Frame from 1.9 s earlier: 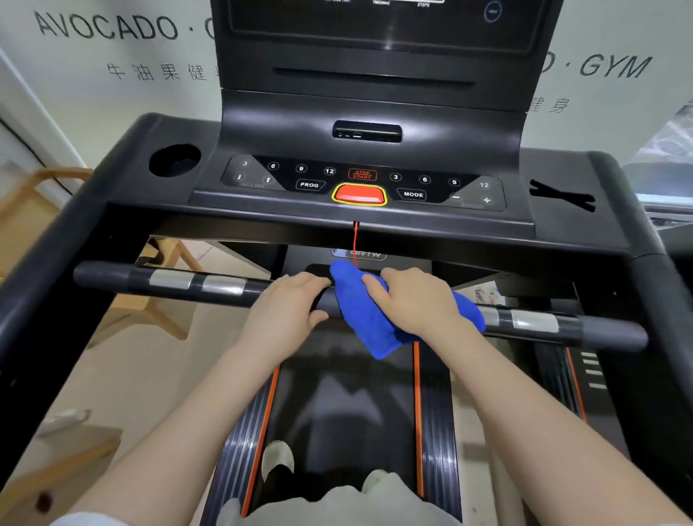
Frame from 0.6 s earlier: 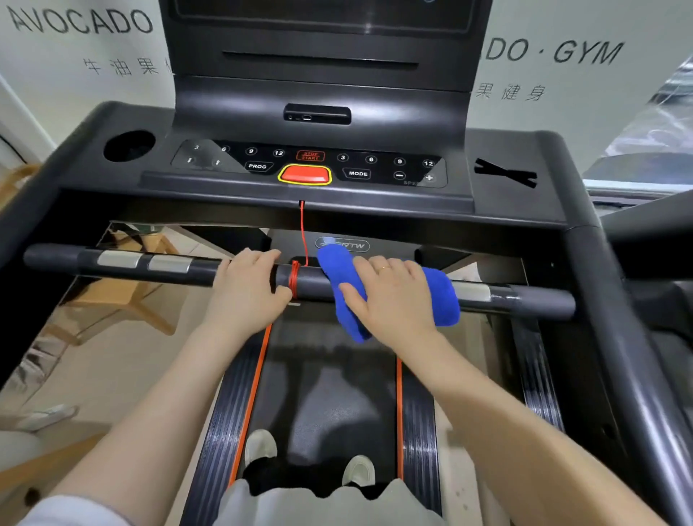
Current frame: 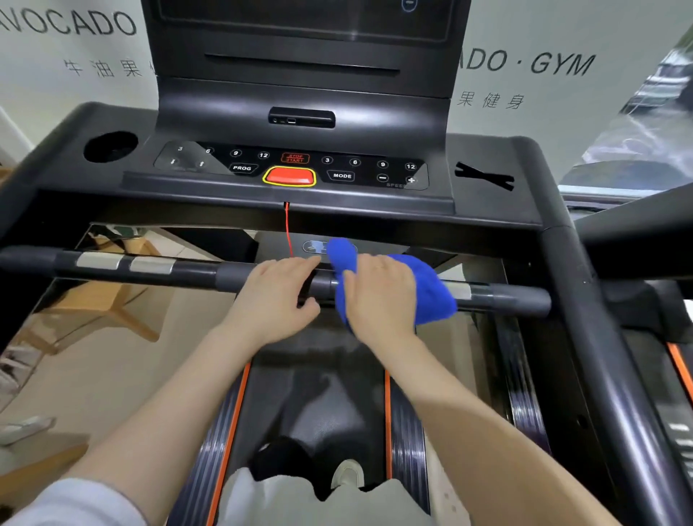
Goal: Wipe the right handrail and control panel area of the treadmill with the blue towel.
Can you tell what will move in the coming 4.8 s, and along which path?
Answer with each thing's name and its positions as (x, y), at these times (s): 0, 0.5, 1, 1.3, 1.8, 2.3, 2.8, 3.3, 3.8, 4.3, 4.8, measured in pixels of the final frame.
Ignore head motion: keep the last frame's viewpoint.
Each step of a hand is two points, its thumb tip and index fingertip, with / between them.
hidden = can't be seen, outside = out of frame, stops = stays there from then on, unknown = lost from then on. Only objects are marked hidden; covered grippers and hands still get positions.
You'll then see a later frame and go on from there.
bright blue towel: (388, 284) (455, 290) (313, 288) (388, 290) (482, 258) (503, 210) (511, 203) (498, 153) (510, 168) (562, 237) (536, 206)
left hand: (315, 296)/(319, 262) (269, 272)/(279, 264) (258, 279)/(268, 282) (259, 285)/(278, 267) (405, 256)/(416, 218) (443, 225)/(441, 171) (450, 217)/(441, 169) (464, 212)/(454, 140) (467, 211)/(454, 142) (501, 221)/(491, 195) (442, 245)/(468, 224)
right hand: (356, 274)/(363, 285) (433, 282)/(454, 279) (290, 280)/(330, 260) (379, 274)/(405, 266) (494, 232)/(497, 235) (464, 206)/(467, 178) (479, 197)/(469, 176) (477, 135)/(484, 111) (502, 158)/(509, 140) (561, 221)/(563, 215) (532, 185)/(535, 169)

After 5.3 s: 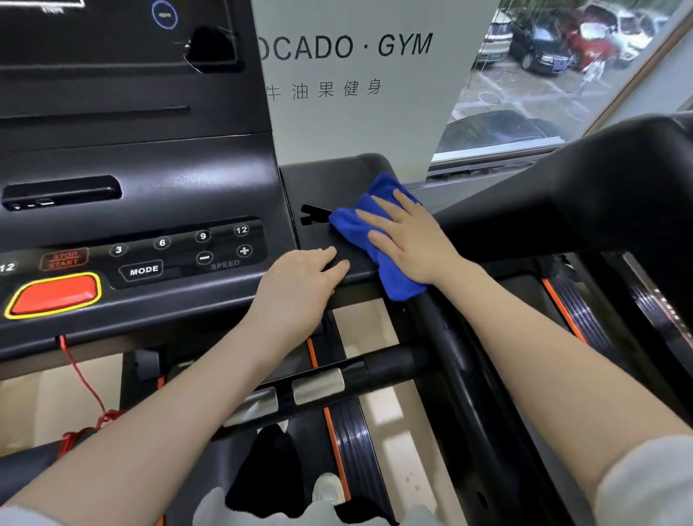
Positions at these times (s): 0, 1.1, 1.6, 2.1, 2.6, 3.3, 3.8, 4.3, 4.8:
bright blue towel: (384, 233) (455, 317) (412, 306) (409, 319) (451, 341) (476, 431) (482, 448) (454, 372) (504, 420)
left hand: (318, 297)/(328, 280) (363, 325)/(358, 271) (378, 389)/(345, 349) (379, 392)/(338, 353) (380, 390)/(339, 348) (376, 391)/(338, 357) (374, 385)/(340, 347) (373, 385)/(340, 347) (377, 386)/(340, 353)
right hand: (367, 230)/(359, 208) (447, 302)/(441, 276) (370, 308)/(389, 319) (356, 337)/(396, 337) (441, 334)/(458, 330) (471, 505)/(462, 493) (447, 491)/(430, 445) (433, 362)/(482, 329) (487, 381)/(475, 394)

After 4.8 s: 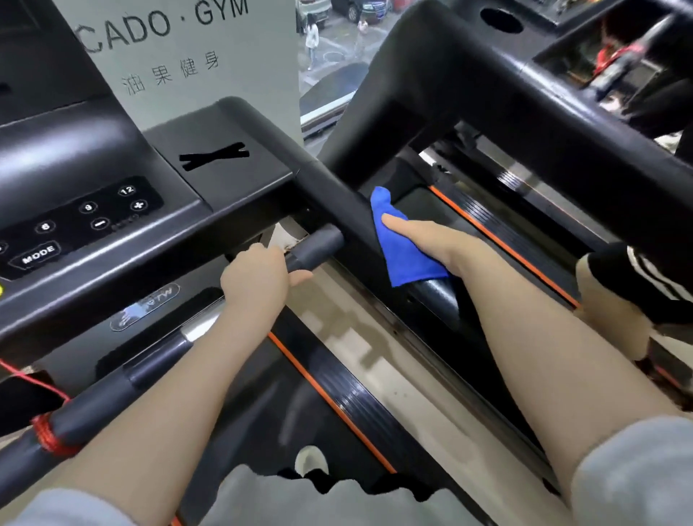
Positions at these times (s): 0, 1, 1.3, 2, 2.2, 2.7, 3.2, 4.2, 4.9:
bright blue towel: (404, 244) (567, 406) (622, 442) (603, 434) (522, 370) (419, 280) (364, 246) (497, 392) (595, 441)
left hand: (309, 269)/(270, 263) (481, 357)/(459, 315) (543, 387)/(494, 333) (503, 380)/(485, 348) (498, 378)/(476, 342) (332, 329)/(336, 295) (265, 292)/(265, 251) (265, 301)/(266, 253) (514, 460)/(502, 399)
right hand: (380, 220)/(382, 241) (578, 420)/(531, 381) (580, 440)/(593, 411) (579, 445)/(548, 387) (497, 400)/(469, 358) (401, 304)/(387, 291) (350, 291)/(341, 287) (501, 425)/(481, 389) (583, 477)/(580, 399)

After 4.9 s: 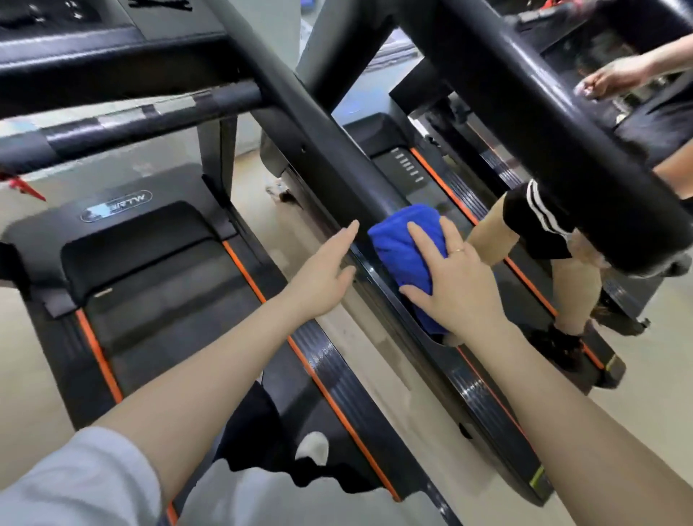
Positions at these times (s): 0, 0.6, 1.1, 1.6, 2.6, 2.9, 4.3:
bright blue towel: (415, 260) (383, 221) (351, 175) (473, 302) (408, 288) (391, 285) outside
left hand: (349, 265)/(352, 222) (349, 169)/(357, 183) (312, 160)/(326, 158) (386, 206)/(331, 179) unknown
right hand: (402, 289)/(409, 226) (368, 237)/(358, 196) (338, 176)/(331, 136) (456, 265)/(440, 283) unknown

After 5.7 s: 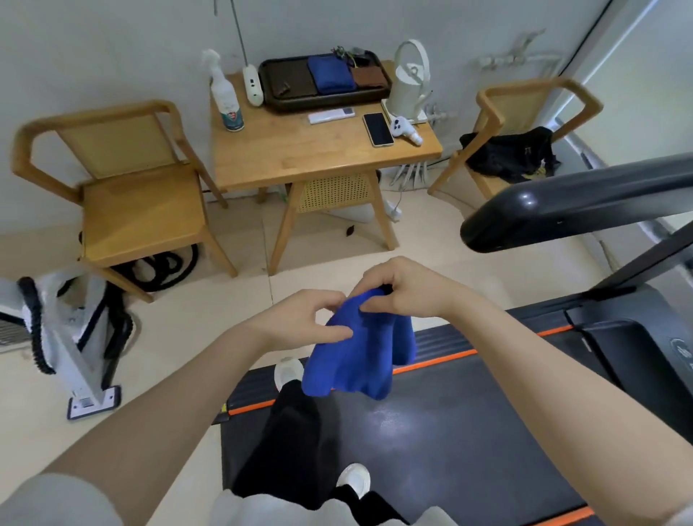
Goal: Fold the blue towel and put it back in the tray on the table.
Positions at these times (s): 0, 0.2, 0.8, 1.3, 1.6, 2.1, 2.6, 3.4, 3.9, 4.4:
bright blue towel: (361, 345) (335, 282) (298, 153) (311, 67) (307, 109) (310, 134) (310, 140) (288, 139) (301, 114) (334, 59)
left hand: (349, 327)/(356, 319) (317, 260)/(316, 258) (265, 139)/(265, 138) (261, 53)/(268, 52) (274, 122)/(276, 123) (275, 124)/(281, 127) (302, 144)/(303, 130) (275, 132)/(270, 128) (293, 107)/(296, 111) (320, 53)/(319, 50)
right hand: (362, 304)/(345, 305) (340, 214)/(333, 213) (342, 135)/(348, 142) (352, 56)/(349, 57) (346, 120)/(341, 119) (339, 120)/(339, 122) (345, 141)/(349, 143) (305, 130)/(312, 130) (313, 104)/(312, 108) (349, 46)/(345, 44)

